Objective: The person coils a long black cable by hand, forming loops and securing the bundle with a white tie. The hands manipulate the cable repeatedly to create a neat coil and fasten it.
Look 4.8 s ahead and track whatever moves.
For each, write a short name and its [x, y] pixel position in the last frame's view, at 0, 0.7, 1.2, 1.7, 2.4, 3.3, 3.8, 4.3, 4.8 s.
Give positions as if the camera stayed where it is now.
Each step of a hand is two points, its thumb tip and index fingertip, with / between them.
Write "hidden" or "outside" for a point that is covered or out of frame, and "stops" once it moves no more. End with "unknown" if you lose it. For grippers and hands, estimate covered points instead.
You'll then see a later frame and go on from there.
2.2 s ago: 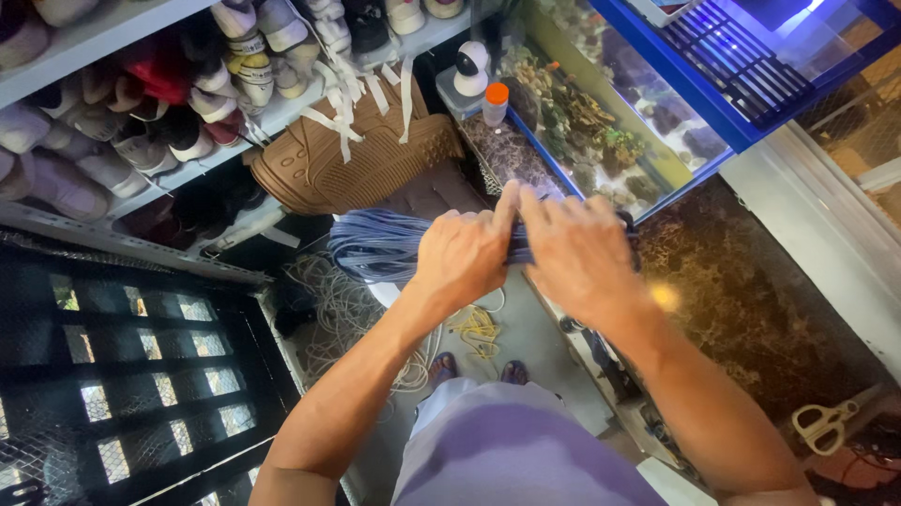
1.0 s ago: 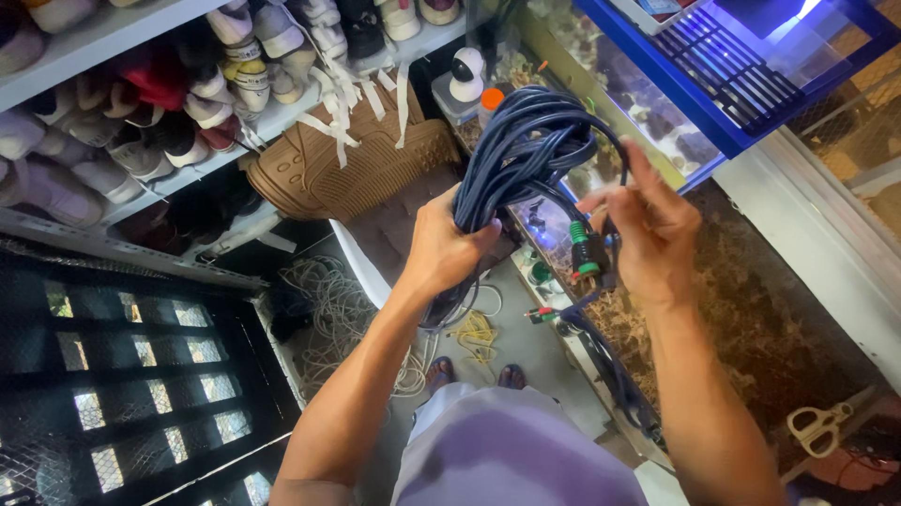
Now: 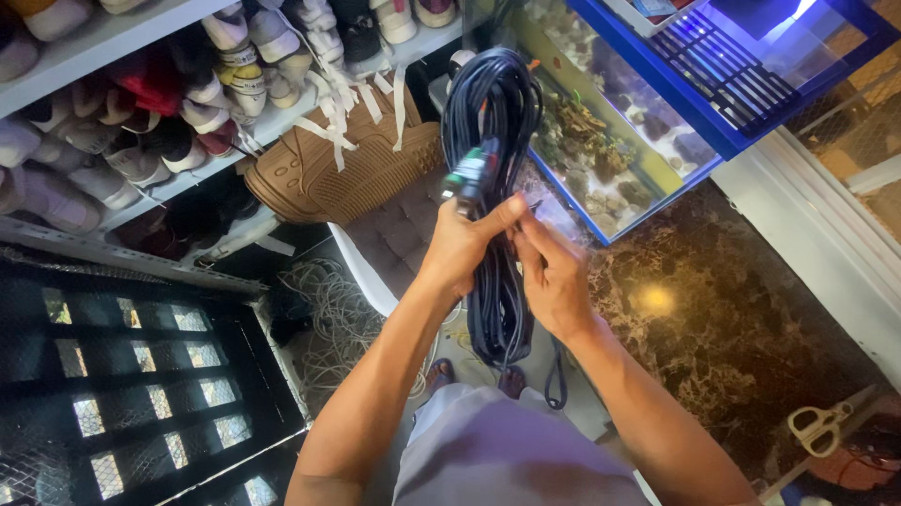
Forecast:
coiled black cable: [493, 205] [473, 213] [470, 204] [479, 223] [469, 217] [458, 222] [458, 220] [464, 237] [475, 239]
left hand: [521, 203]/[511, 199] [493, 198]/[494, 197] [492, 195]/[490, 199] [508, 219]/[496, 200] [488, 226]/[464, 206] [472, 229]/[454, 204] [470, 227]/[453, 202] [488, 238]/[474, 216] [493, 247]/[479, 224]
right hand: [520, 235]/[518, 206] [507, 266]/[507, 228] [521, 250]/[534, 207] [464, 196]/[460, 163] [542, 210]/[542, 158] [524, 219]/[521, 175] [529, 221]/[533, 210] [540, 214]/[540, 196] [552, 183]/[558, 167]

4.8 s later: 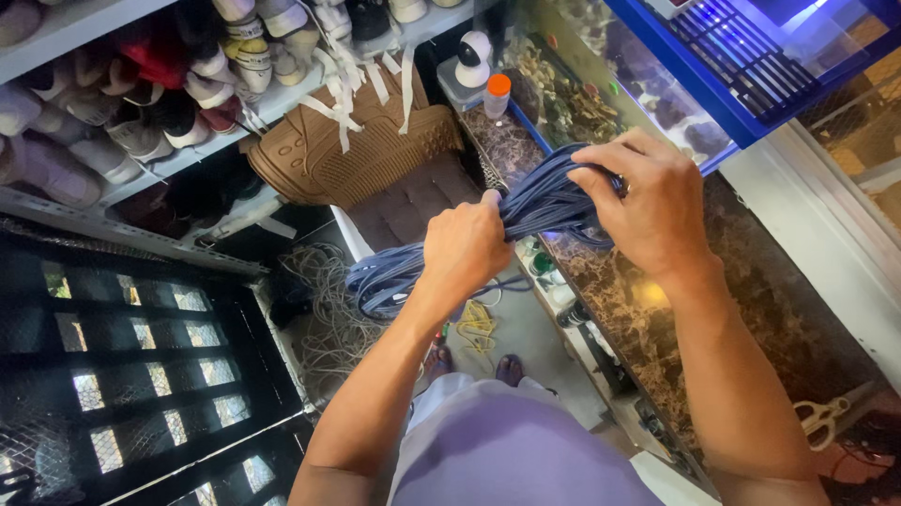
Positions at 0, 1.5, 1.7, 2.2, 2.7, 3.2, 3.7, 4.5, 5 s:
coiled black cable: [489, 229] [490, 220] [487, 219] [475, 217] [475, 219] [472, 227] [473, 220] [475, 218] [468, 211]
left hand: [505, 238]/[491, 214] [510, 230]/[495, 203] [508, 231]/[487, 205] [496, 226]/[473, 202] [494, 227]/[476, 202] [490, 220]/[477, 208] [489, 224]/[476, 202] [485, 215]/[478, 202] [476, 205]/[471, 189]
right hand: [573, 174]/[580, 158] [597, 211]/[610, 166] [589, 218]/[580, 176] [574, 228]/[571, 190] [576, 218]/[586, 180] [579, 228]/[578, 177] [564, 216]/[581, 169] [561, 231]/[565, 174] [560, 243]/[575, 183]

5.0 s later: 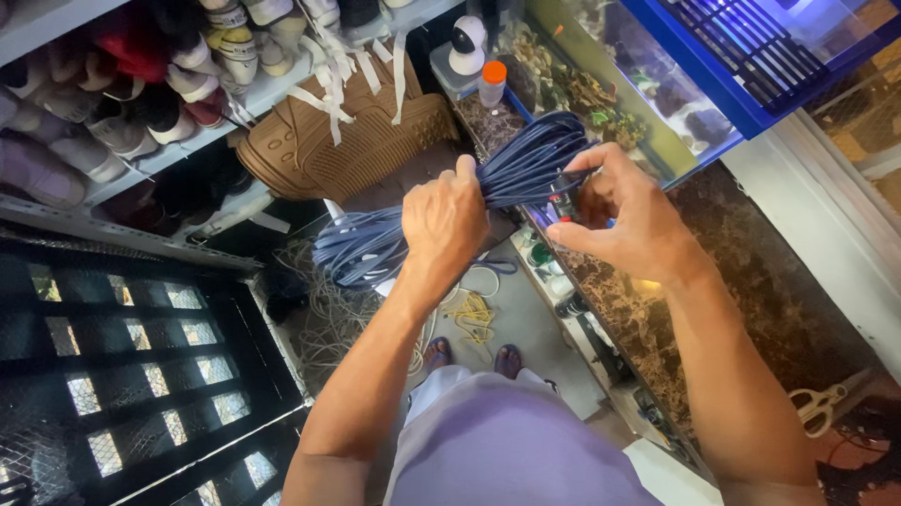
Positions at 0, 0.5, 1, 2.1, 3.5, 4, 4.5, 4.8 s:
coiled black cable: [463, 201] [464, 201] [464, 204] [472, 204] [486, 226] [488, 227] [497, 239] [499, 237]
left hand: [471, 195]/[466, 178] [469, 197]/[464, 180] [467, 197]/[465, 184] [491, 212]/[469, 186] [499, 234]/[483, 210] [500, 240]/[481, 215] [508, 254]/[507, 235] [510, 255]/[504, 241]
right hand: [557, 232]/[571, 171] [560, 222]/[557, 174] [548, 215]/[558, 167] [558, 201]/[588, 164] [576, 177]/[585, 150] [595, 155]/[606, 140] [592, 157]/[591, 133] [613, 129]/[622, 112]

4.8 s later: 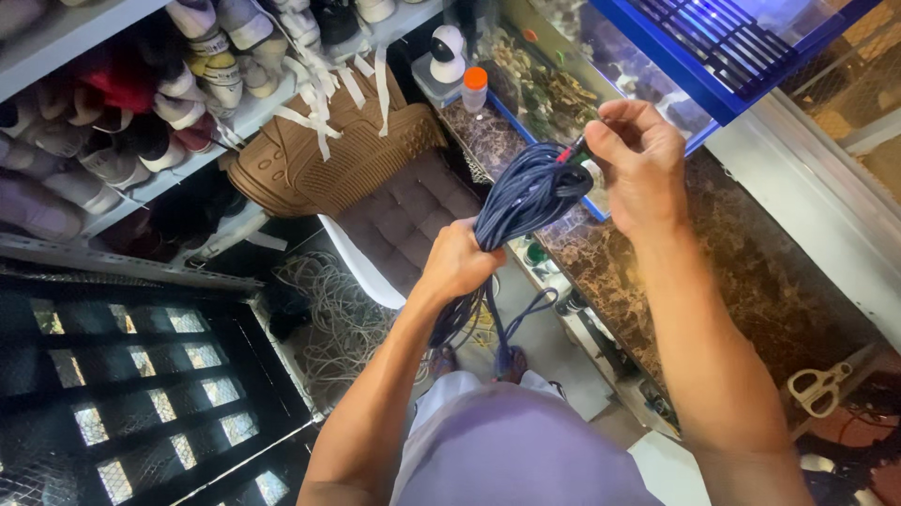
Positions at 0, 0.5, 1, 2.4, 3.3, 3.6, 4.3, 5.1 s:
coiled black cable: [487, 239] [461, 197] [407, 172] [459, 190] [477, 177] [471, 189] [455, 224] [468, 207]
left hand: [500, 256]/[494, 243] [490, 211]/[492, 214] [433, 150]/[430, 150] [493, 177]/[488, 176] [501, 163]/[499, 165] [472, 165]/[476, 155] [519, 294]/[518, 220] [506, 230]/[477, 191]
right hand: [587, 126]/[596, 108] [532, 228]/[528, 170] [473, 308]/[504, 204] [517, 312]/[505, 266] [521, 285]/[530, 262] [515, 274]/[519, 243] [515, 268]/[506, 235] [566, 235]/[603, 81]

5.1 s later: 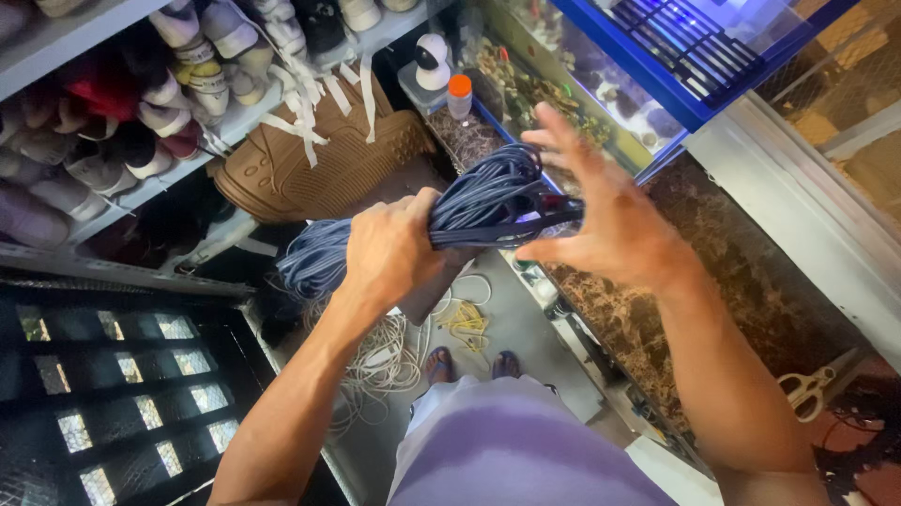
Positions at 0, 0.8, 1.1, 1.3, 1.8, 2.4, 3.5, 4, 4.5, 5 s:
coiled black cable: [425, 229] [425, 229] [423, 238] [415, 248] [331, 236] [370, 222] [333, 254] [353, 214] [394, 191] [419, 208]
left hand: [465, 250]/[434, 213] [446, 247]/[446, 222] [444, 257]/[442, 235] [440, 262]/[432, 256] [362, 235]/[353, 226] [404, 228]/[390, 225] [361, 247]/[351, 246] [381, 202]/[373, 202] [426, 194]/[412, 188] [449, 216]/[440, 210]
right hand: [516, 257]/[540, 109] [669, 221]/[580, 219] [614, 172]/[592, 186] [621, 148]/[609, 163] [684, 188]/[674, 205] [535, 297]/[537, 293] [775, 165]/[775, 167] [531, 324]/[531, 282] [504, 280]/[513, 223] [524, 170]/[517, 177]

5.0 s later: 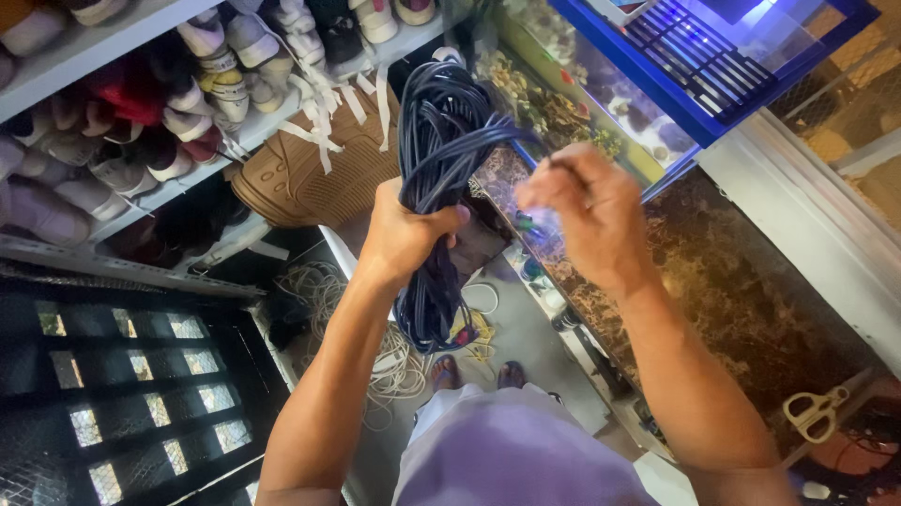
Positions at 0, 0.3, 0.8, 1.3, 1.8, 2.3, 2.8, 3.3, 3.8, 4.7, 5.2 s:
coiled black cable: [435, 205] [441, 218] [429, 205] [412, 192] [403, 174] [423, 161] [442, 165] [432, 159] [417, 179] [412, 177] [431, 191]
left hand: [464, 214]/[455, 208] [471, 232]/[463, 226] [449, 184]/[447, 184] [414, 152]/[442, 145] [388, 137]/[416, 141] [444, 129]/[440, 121] [456, 126]/[454, 112] [428, 104]/[442, 120] [382, 142]/[400, 118] [389, 127]/[404, 132] [414, 156]/[431, 146]
right hand: [541, 169]/[533, 177] [580, 131]/[568, 149] [529, 204]/[525, 168] [517, 248]/[507, 219] [503, 316]/[503, 230] [487, 322]/[520, 164] [481, 309]/[468, 227] [492, 287]/[492, 245] [500, 264]/[508, 217] [461, 299]/[458, 236] [468, 292]/[470, 279]

